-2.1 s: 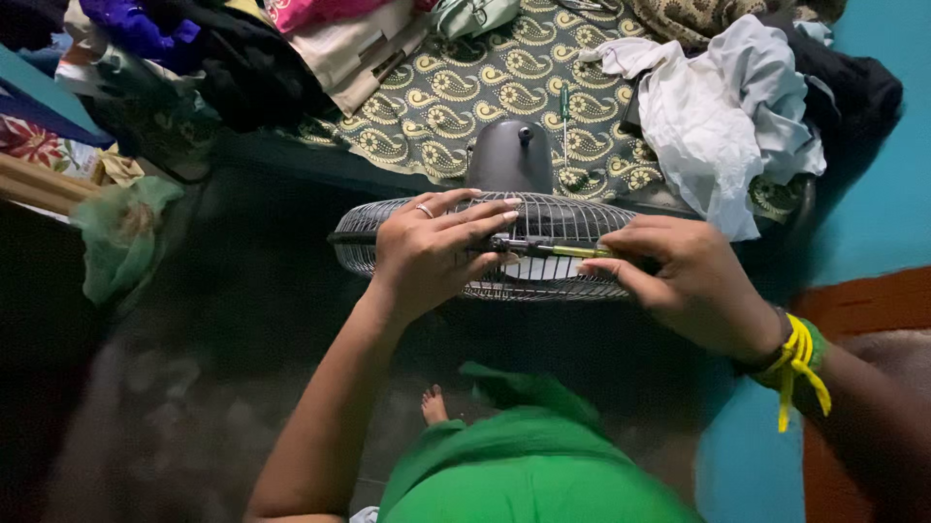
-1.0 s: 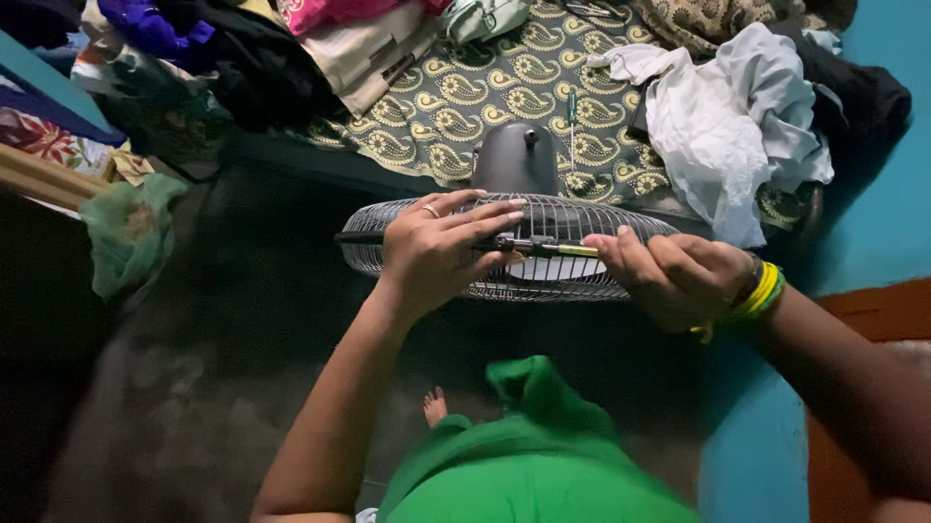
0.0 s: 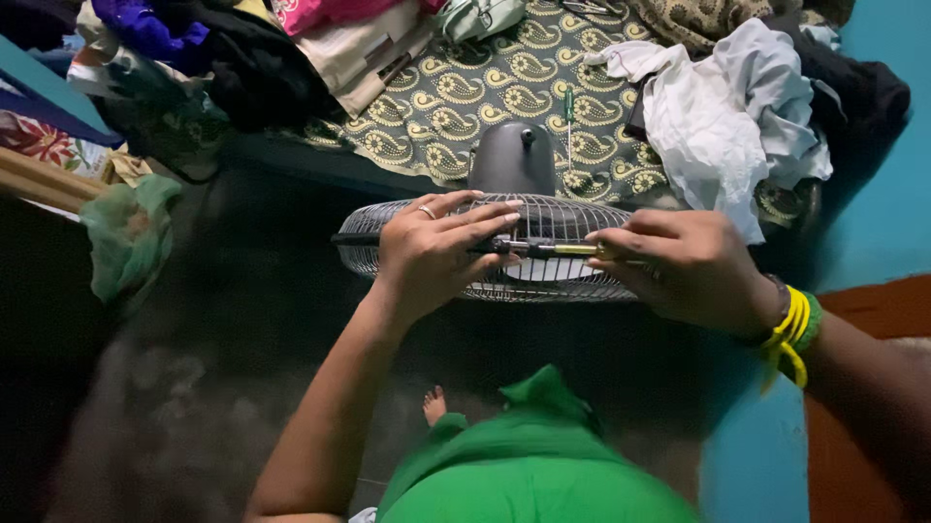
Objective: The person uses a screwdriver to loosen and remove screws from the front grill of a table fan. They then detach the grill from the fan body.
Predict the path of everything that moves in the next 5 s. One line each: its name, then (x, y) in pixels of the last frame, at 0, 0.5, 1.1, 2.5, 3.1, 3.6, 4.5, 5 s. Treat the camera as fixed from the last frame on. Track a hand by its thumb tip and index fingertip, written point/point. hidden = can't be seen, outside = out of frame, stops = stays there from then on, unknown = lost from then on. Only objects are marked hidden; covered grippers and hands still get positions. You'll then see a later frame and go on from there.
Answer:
right hand: (604, 269)/(598, 238) (603, 267)/(589, 245) (597, 277)/(596, 252) (610, 259)/(597, 229) (606, 262)/(588, 231) (609, 264)/(609, 235) (608, 252)/(618, 231) (616, 253)/(610, 231)

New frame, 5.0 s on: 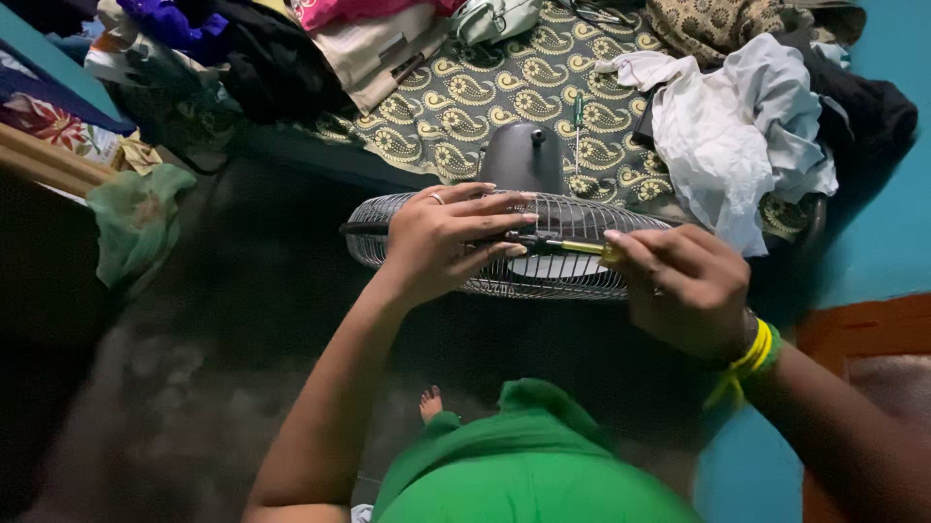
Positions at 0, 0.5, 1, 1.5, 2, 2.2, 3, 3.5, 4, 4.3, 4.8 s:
right hand: (616, 259)/(610, 236) (595, 271)/(616, 239) (613, 272)/(609, 250) (588, 261)/(618, 230) (613, 270)/(612, 242) (609, 264)/(609, 235) (611, 258)/(607, 242) (610, 249)/(612, 235) (610, 264)/(604, 252) (612, 258)/(610, 236) (627, 257)/(622, 241)

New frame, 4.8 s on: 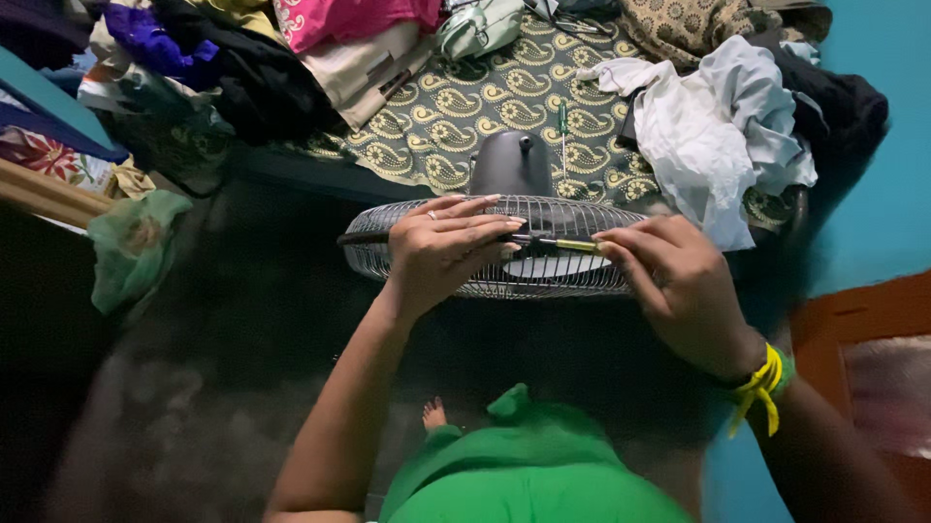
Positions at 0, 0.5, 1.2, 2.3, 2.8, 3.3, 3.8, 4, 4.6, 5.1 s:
right hand: (612, 251)/(607, 236) (596, 255)/(601, 233) (599, 266)/(594, 238) (590, 246)/(590, 223) (598, 265)/(586, 239) (590, 263)/(598, 209) (598, 270)/(592, 247) (600, 266)/(587, 246) (591, 274)/(587, 244) (595, 264)/(595, 224)

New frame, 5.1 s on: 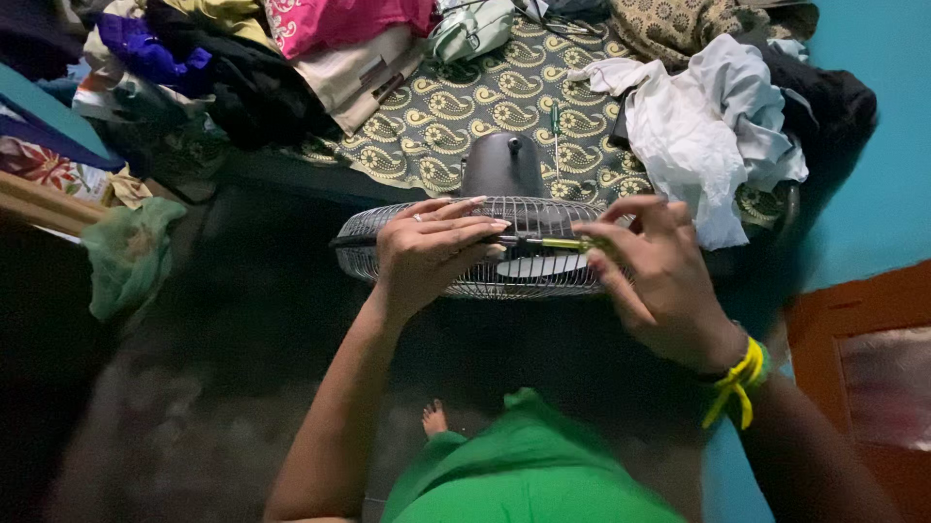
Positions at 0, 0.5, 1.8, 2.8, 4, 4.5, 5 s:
yellow-handled screwdriver: (579, 244) (576, 241) (584, 249) (593, 253) (618, 247) (596, 246) (592, 236)
right hand: (590, 260)/(589, 219) (590, 245)/(582, 233) (601, 254)/(605, 215) (592, 263)/(600, 232) (628, 250)/(623, 233) (598, 247)/(597, 232) (599, 239)/(604, 225)

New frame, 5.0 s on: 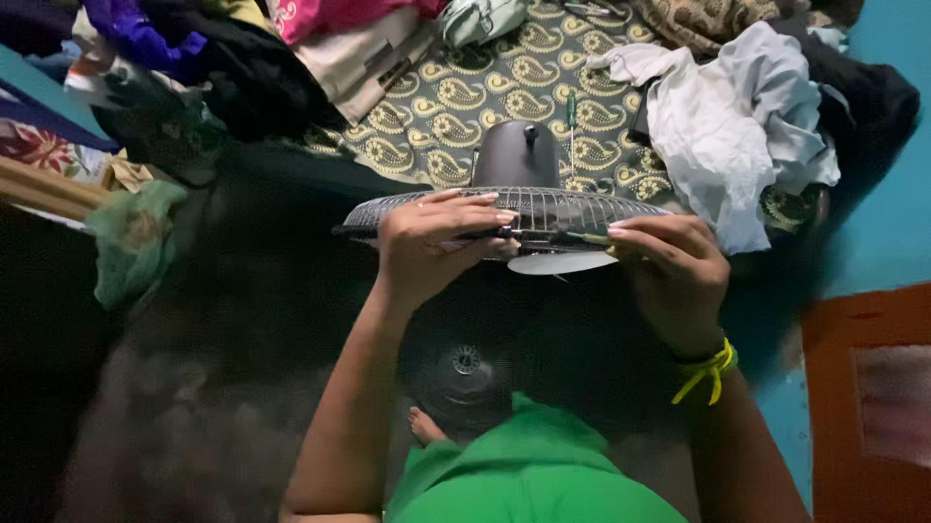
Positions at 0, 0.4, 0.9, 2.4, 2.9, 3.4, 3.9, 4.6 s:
yellow-handled screwdriver: (604, 241) (602, 236) (604, 232) (694, 321) (686, 334) (674, 354) (674, 359) (666, 363)
black fan grill rim ring: (524, 235) (520, 230) (520, 231) (605, 327) (601, 343) (603, 358) stops
left hand: (509, 245)/(504, 218) (506, 238)/(499, 213) (503, 236)/(498, 217) (575, 347)/(582, 315) (566, 351)/(578, 330) (556, 362)/(563, 342) (559, 356)/(566, 336) (564, 355)/(570, 336)
right hand: (611, 244)/(617, 231) (612, 235)/(615, 223) (606, 237)/(613, 221) (707, 328)/(702, 307) (707, 343)/(697, 321) (700, 358)/(690, 345) (701, 363)/(692, 350) (704, 377)/(690, 359)

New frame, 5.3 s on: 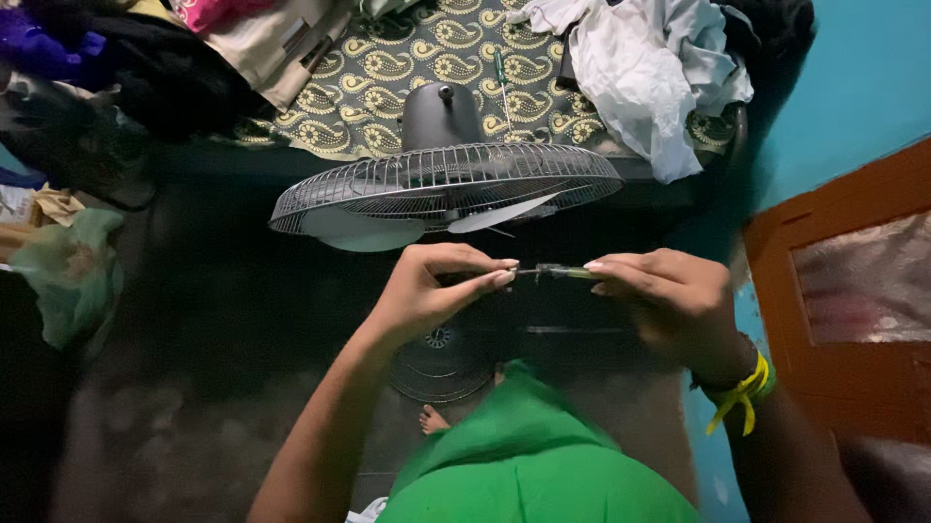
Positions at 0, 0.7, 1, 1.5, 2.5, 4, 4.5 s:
yellow-handled screwdriver: (585, 273) (591, 270) (598, 271) (585, 253) (582, 254) hidden (559, 43)
black fan grill rim ring: (532, 273) (539, 269) (544, 269) (546, 273) (549, 280) (882, 63) (581, 18)
left hand: (502, 287)/(510, 268) (513, 290)/(521, 264) (515, 284)/(526, 260) (529, 284)/(536, 264) (531, 291)/(537, 272) (466, 243)/(467, 229) (517, 251)/(510, 242)
right hand: (612, 288)/(594, 264) (620, 278)/(604, 254) (631, 281)/(615, 259) (584, 277)/(558, 250) (568, 290)/(561, 264) (822, 184)/(841, 164) (549, 54)/(556, 46)

